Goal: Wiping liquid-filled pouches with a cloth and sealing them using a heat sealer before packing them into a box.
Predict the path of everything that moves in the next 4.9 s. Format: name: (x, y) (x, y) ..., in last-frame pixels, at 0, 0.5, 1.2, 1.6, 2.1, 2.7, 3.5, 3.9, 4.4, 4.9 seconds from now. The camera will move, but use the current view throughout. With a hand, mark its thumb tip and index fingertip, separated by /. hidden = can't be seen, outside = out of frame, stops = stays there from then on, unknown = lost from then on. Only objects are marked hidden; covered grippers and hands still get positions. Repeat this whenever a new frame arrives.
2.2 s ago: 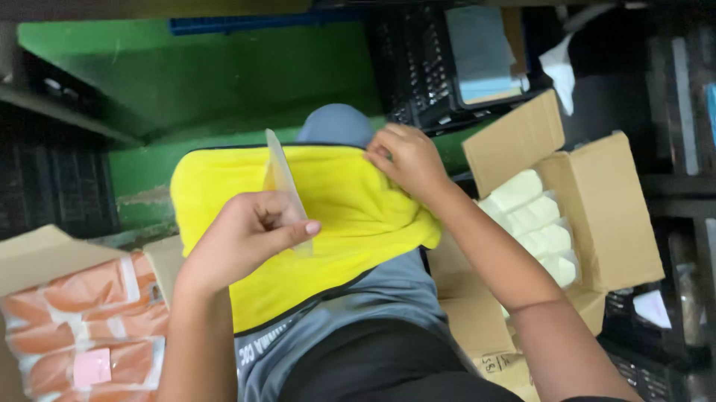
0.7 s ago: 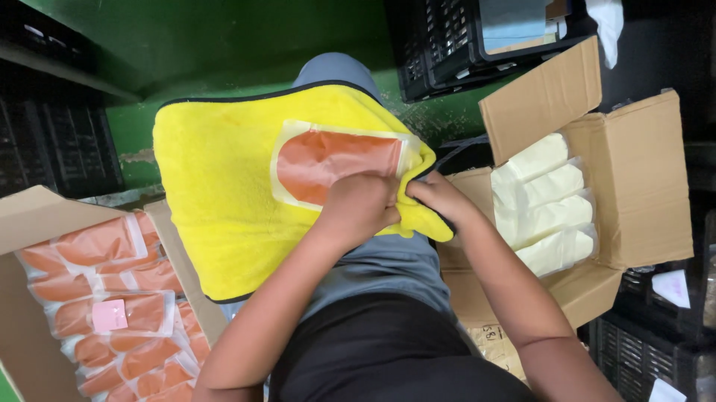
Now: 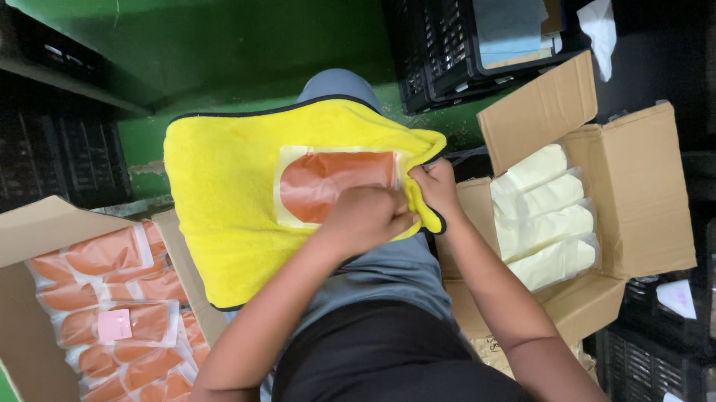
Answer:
clear pouch with orange filling: (338, 186) (338, 193) (337, 191) (334, 189) (335, 193) (336, 179) (328, 176) (335, 180) (322, 170) (327, 177)
yellow cloth with black trim: (293, 195) (291, 205) (286, 207) (285, 206) (289, 216) (291, 219) (293, 216) (291, 215) (279, 231) (291, 248)
left hand: (409, 216)/(396, 219) (390, 151)/(383, 162) (385, 148)/(379, 156) (384, 145)/(376, 154) (387, 152)/(379, 163) (382, 129)/(378, 140) (384, 130)/(373, 144) (389, 139)/(375, 153) (354, 111)/(348, 129) (350, 146)/(346, 149)
right hand: (415, 169)/(406, 159) (409, 177)/(400, 165) (406, 174)/(402, 176) (401, 166)/(396, 173) (401, 172)/(400, 142) (393, 185)/(388, 176) (401, 172)/(391, 158) (397, 142)/(392, 154) (375, 187)/(372, 181) (465, 135)/(463, 118)

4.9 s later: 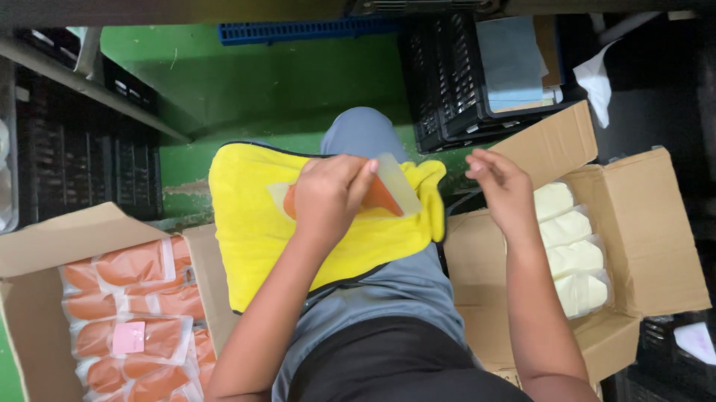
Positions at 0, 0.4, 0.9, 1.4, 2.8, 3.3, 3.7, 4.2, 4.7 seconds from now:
clear pouch with orange filling: (352, 193) (364, 208) (373, 173) outside outside outside stops
left hand: (374, 167)/(370, 170) (377, 221)/(375, 197) (378, 207)/(359, 163) (360, 39)/outside outside outside outside outside outside
right hand: (473, 165)/(472, 151) (400, 203)/(391, 197) (394, 127)/(382, 135) outside outside outside outside outside outside

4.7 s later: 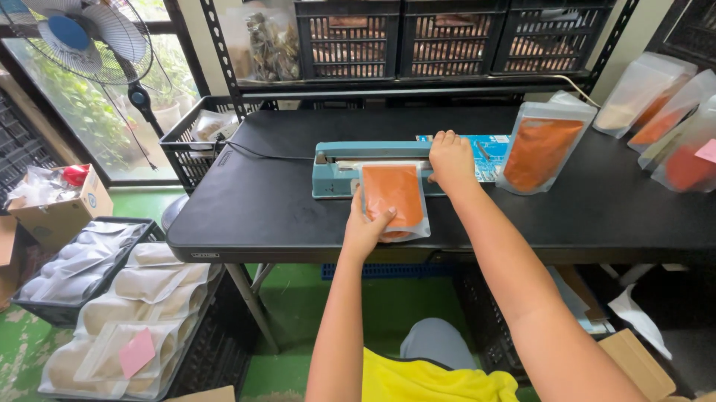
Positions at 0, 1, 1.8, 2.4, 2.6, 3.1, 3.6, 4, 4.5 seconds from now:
clear pouch with orange filling: (393, 200) (393, 201) (395, 193) (525, 170) (545, 164) (565, 166) (574, 180) stops
teal heat sealer lever arm: (385, 150) (383, 150) (381, 134) (381, 134) (381, 134) (381, 134) (381, 134) (381, 134) hidden
left hand: (392, 208)/(361, 189) (397, 208)/(362, 188) (394, 207)/(391, 208) (507, 205)/(479, 175) (530, 215)/(505, 182) (551, 236)/(542, 214) (409, 248)/(409, 234) (244, 317)/(241, 303) outside
right hand: (434, 179)/(441, 132) (434, 178)/(441, 129) (430, 152)/(434, 95) (544, 129)/(536, 128) (567, 127)/(556, 126) (578, 140)/(582, 108) (410, 227)/(407, 208) (274, 292)/(266, 277) outside

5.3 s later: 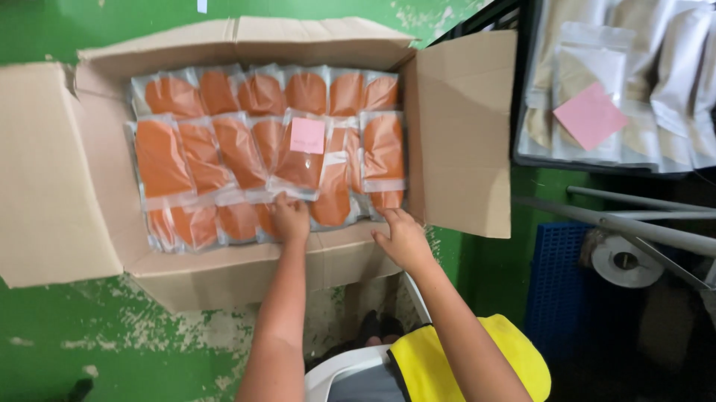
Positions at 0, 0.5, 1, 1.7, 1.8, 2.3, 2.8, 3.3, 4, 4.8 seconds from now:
clear pouch with orange filling: (239, 154) (239, 154) (242, 152) (496, 243) (549, 284) outside outside outside outside outside
clear pouch with orange filling: (270, 145) (270, 145) (276, 146) (495, 317) (528, 352) outside outside outside outside outside
left hand: (298, 201)/(285, 193) (260, 191)/(262, 195) (256, 180)/(264, 186) (512, 275)/(490, 291) (565, 316)/(538, 326) outside outside outside outside/(521, 391) outside
right hand: (374, 233)/(376, 210) (368, 247)/(368, 228) (377, 246)/(378, 227) (502, 324)/(518, 296) (531, 346)/(556, 318) outside outside outside outside outside

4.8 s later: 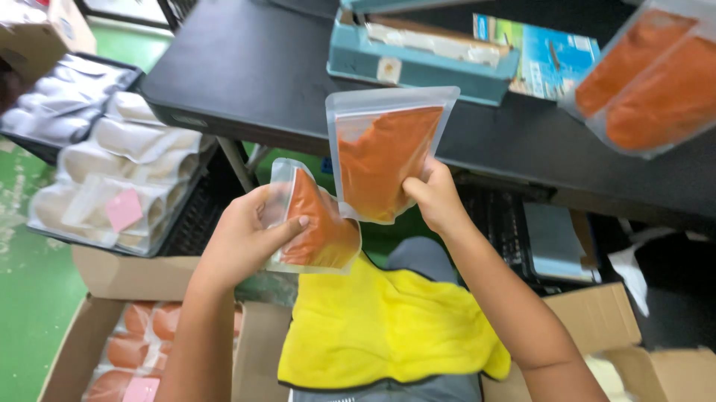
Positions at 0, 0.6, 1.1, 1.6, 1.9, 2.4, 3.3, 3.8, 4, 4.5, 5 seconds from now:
yellow cloth with black trim: (386, 329) (386, 329) (386, 329) (386, 329) (386, 329) (386, 329) (386, 329) (396, 305) (388, 307) (381, 308) (376, 311)
clear pouch with orange filling: (384, 154) (268, 51) (242, 38) (235, 40) (235, 40) (235, 40) hidden hidden hidden hidden hidden
clear pouch with orange filling: (313, 223) (199, 114) (170, 123) (228, 140) (285, 186) (393, 246) (431, 278) (422, 300) (417, 300) (428, 305) (424, 308)
left hand: (314, 223)/(306, 191) (189, 103)/(172, 83) (167, 106)/(145, 96) (220, 132)/(211, 123) (294, 182)/(287, 171) (396, 260)/(372, 255) (437, 305)/(430, 297) (461, 366)/(442, 347) (441, 369)/(425, 351) (454, 352)/(451, 350) (463, 360)/(461, 353)
right hand: (406, 184)/(391, 162) (296, 86)/(285, 68) (272, 75)/(264, 44) (308, 111)/(322, 55) (343, 160)/(354, 104) (444, 264)/(450, 230) (465, 277)/(478, 267) (500, 361)/(484, 345) (493, 377)/(483, 364) (458, 368)/(451, 354) (471, 344)/(460, 350)

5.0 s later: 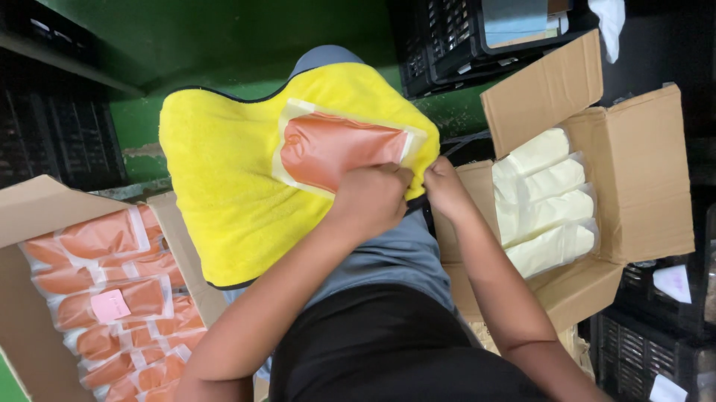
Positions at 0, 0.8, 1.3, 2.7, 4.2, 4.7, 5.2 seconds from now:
clear pouch with orange filling: (345, 151) (340, 174) (337, 176) (342, 166) (332, 156) (332, 164) (320, 182)
left hand: (400, 196)/(398, 189) (399, 131)/(391, 137) (397, 134)/(389, 140) (395, 120)/(387, 130) (373, 101)/(366, 110) (366, 115)/(363, 125) (334, 193)/(297, 113)
right hand: (416, 160)/(405, 169) (409, 149)/(405, 146) (414, 149)/(409, 145) (414, 153)/(414, 145) (395, 183)/(399, 163) (463, 139)/(476, 95) (359, 166)/(349, 159)

